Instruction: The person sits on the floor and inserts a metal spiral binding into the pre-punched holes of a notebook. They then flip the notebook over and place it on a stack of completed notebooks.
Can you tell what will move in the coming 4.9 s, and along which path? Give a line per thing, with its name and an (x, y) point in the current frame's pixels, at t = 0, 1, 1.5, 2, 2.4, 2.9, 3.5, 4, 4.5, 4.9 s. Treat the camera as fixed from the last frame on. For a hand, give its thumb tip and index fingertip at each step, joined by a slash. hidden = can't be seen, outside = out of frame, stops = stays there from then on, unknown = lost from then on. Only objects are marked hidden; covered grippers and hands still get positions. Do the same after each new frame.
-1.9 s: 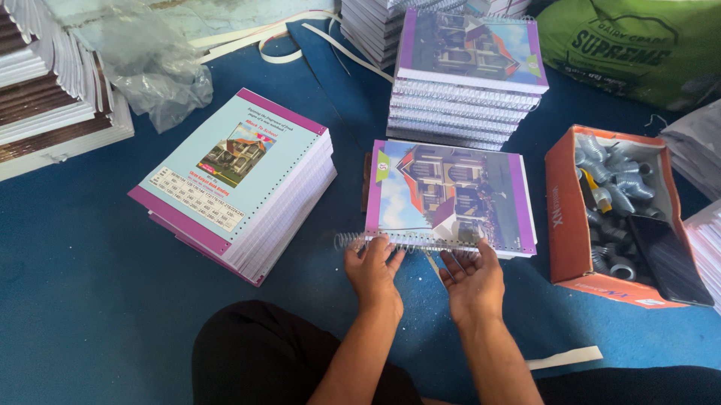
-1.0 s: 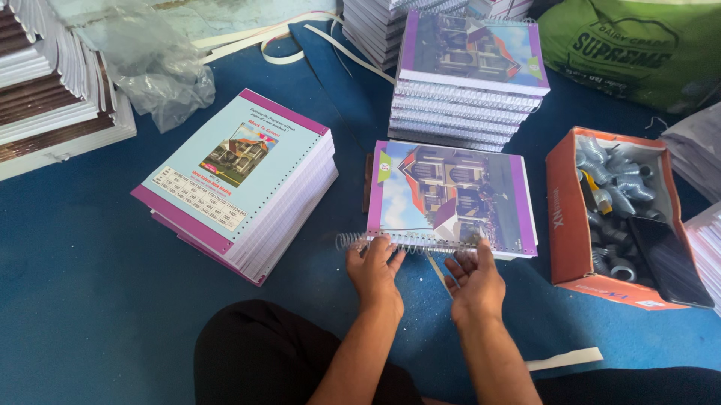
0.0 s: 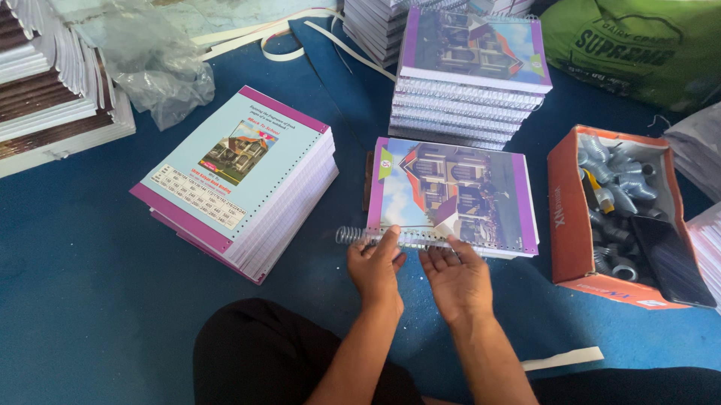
right hand: (454, 239)/(445, 233) (441, 236)/(435, 232) (435, 239)/(434, 237) (447, 241)/(438, 243) (489, 245)/(461, 242) (493, 244)/(469, 241) (456, 242)/(453, 234) (442, 243)/(445, 237) (449, 243)/(444, 237) (450, 236)/(441, 243)

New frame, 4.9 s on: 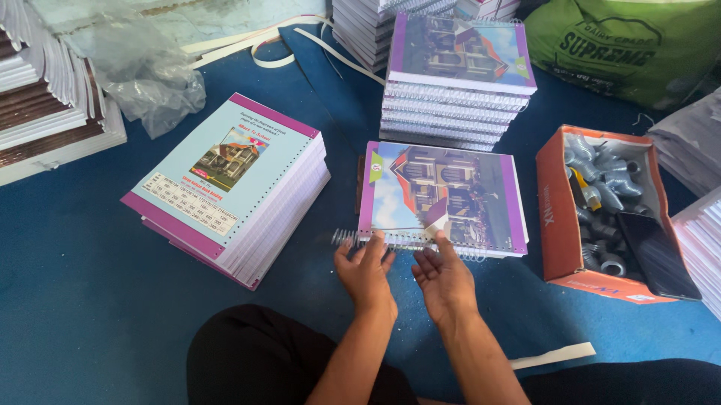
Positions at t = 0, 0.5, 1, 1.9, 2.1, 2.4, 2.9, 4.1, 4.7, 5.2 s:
left hand: (379, 235)/(352, 239) (386, 236)/(363, 236) (387, 233)/(367, 237) (378, 240)/(366, 233) (385, 234)/(368, 235) (378, 230)/(370, 233) (382, 232)/(373, 240) (380, 236)/(357, 232) (383, 228)/(366, 237) (373, 236)/(364, 235)
right hand: (442, 238)/(433, 245) (461, 238)/(446, 242) (493, 253)/(474, 248) (489, 238)/(473, 242) (486, 235)/(466, 240) (459, 241)/(453, 243) (439, 246)/(440, 243) (453, 235)/(452, 242) (496, 252)/(486, 251) (495, 237)/(470, 253)

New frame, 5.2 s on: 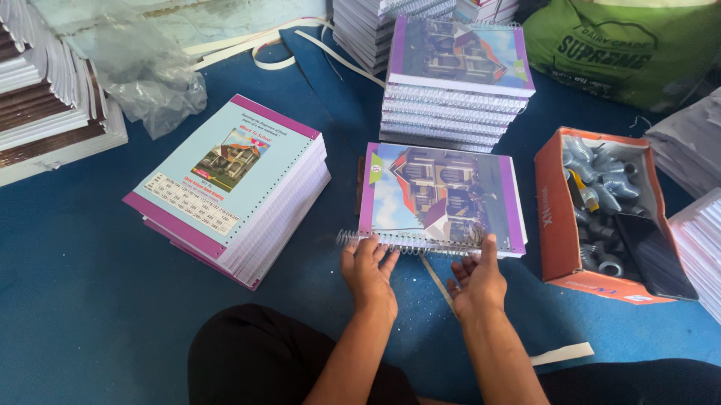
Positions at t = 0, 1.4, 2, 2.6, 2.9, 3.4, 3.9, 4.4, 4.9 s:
metal spiral binding coil: (415, 245) (416, 246) (417, 247) (417, 247) (419, 248) (420, 246) (421, 247) (426, 250) (428, 252)
left hand: (373, 236)/(363, 235) (396, 235)/(374, 238) (379, 231)/(361, 238) (382, 232)/(376, 239) (399, 244)/(380, 231) (383, 236)/(374, 233) (383, 233)/(377, 237) (385, 245)/(380, 237) (404, 251)/(377, 237)
right hand: (494, 238)/(469, 254) (459, 244)/(452, 243) (452, 245)/(446, 239) (464, 250)/(454, 245) (459, 238)/(452, 244) (465, 238)/(453, 252) (500, 249)/(478, 252) (504, 246)/(485, 245) (507, 245)/(481, 258)

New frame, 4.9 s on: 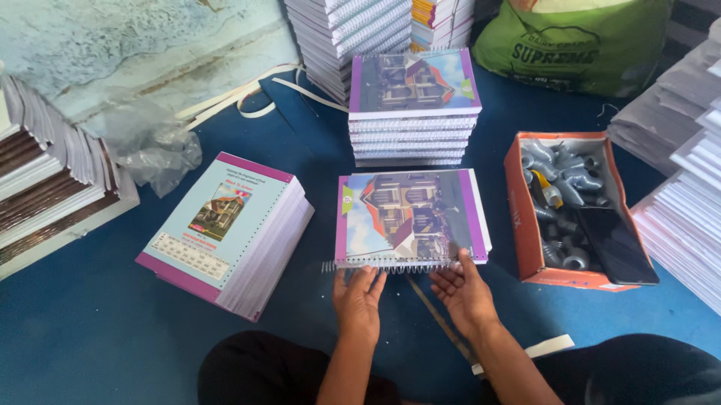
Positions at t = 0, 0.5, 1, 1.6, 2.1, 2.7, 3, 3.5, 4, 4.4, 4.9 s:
left hand: (370, 268)/(349, 257) (346, 254)/(350, 255) (364, 254)/(355, 267) (357, 255)/(360, 259) (351, 251)/(362, 257) (365, 256)/(365, 263) (367, 258)/(365, 262) (354, 259)/(356, 267) (348, 258)/(348, 260) (341, 254)/(346, 257) (348, 260)/(353, 260)
right hand: (463, 251)/(447, 264) (429, 259)/(428, 259) (422, 265)/(422, 259) (421, 260)/(418, 263) (432, 261)/(429, 265) (459, 259)/(440, 260) (453, 259)/(441, 265) (457, 254)/(443, 256) (456, 248)/(439, 258) (436, 252)/(427, 269) (425, 255)/(419, 273)

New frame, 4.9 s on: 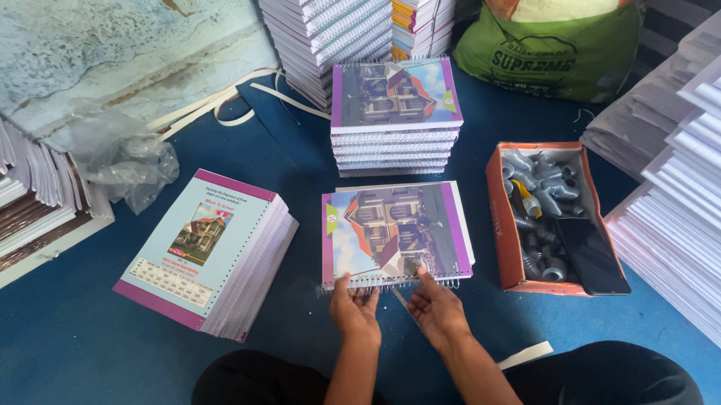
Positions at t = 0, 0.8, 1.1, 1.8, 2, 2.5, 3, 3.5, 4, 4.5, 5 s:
left hand: (345, 276)/(350, 274) (366, 273)/(363, 283) (356, 274)/(362, 277) (348, 277)/(349, 282) (348, 272)/(349, 282) (346, 271)/(352, 284) (355, 275)/(362, 289) (352, 277)/(354, 291) (348, 272)/(351, 286) (386, 283)/(383, 281) (376, 283)/(377, 283)
right hand: (422, 270)/(415, 286) (460, 268)/(439, 267) (458, 264)/(439, 276) (454, 262)/(438, 267) (441, 273)/(436, 271) (425, 277)/(421, 272) (419, 280)/(416, 276) (417, 282)/(415, 274) (439, 271)/(427, 271) (466, 274)/(444, 272) (462, 267)/(449, 269)

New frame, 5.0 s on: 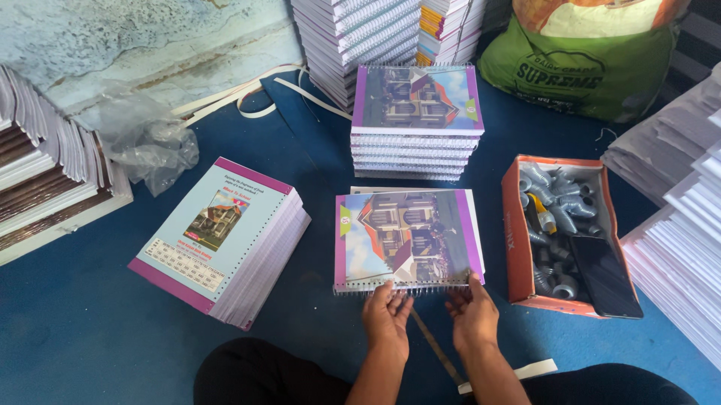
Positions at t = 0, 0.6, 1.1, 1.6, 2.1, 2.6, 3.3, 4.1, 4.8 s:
metal spiral binding coil: (407, 288) (403, 290) (405, 293) (407, 293) (410, 293) (409, 291) (408, 290) (409, 289) (418, 272)
left hand: (387, 282)/(388, 283) (377, 275)/(376, 291) (365, 275)/(369, 293) (352, 273)/(361, 287) (344, 279)/(352, 284) (346, 285)/(355, 289) (360, 276)/(365, 290) (336, 282)/(351, 283) (352, 282)/(345, 255)
right hand: (475, 274)/(461, 274) (456, 280)/(448, 274) (441, 285)/(437, 278) (433, 286)/(428, 280) (441, 282)/(431, 279) (460, 277)/(450, 282) (476, 273)/(461, 274) (473, 270)/(459, 286) (491, 278)/(487, 250)

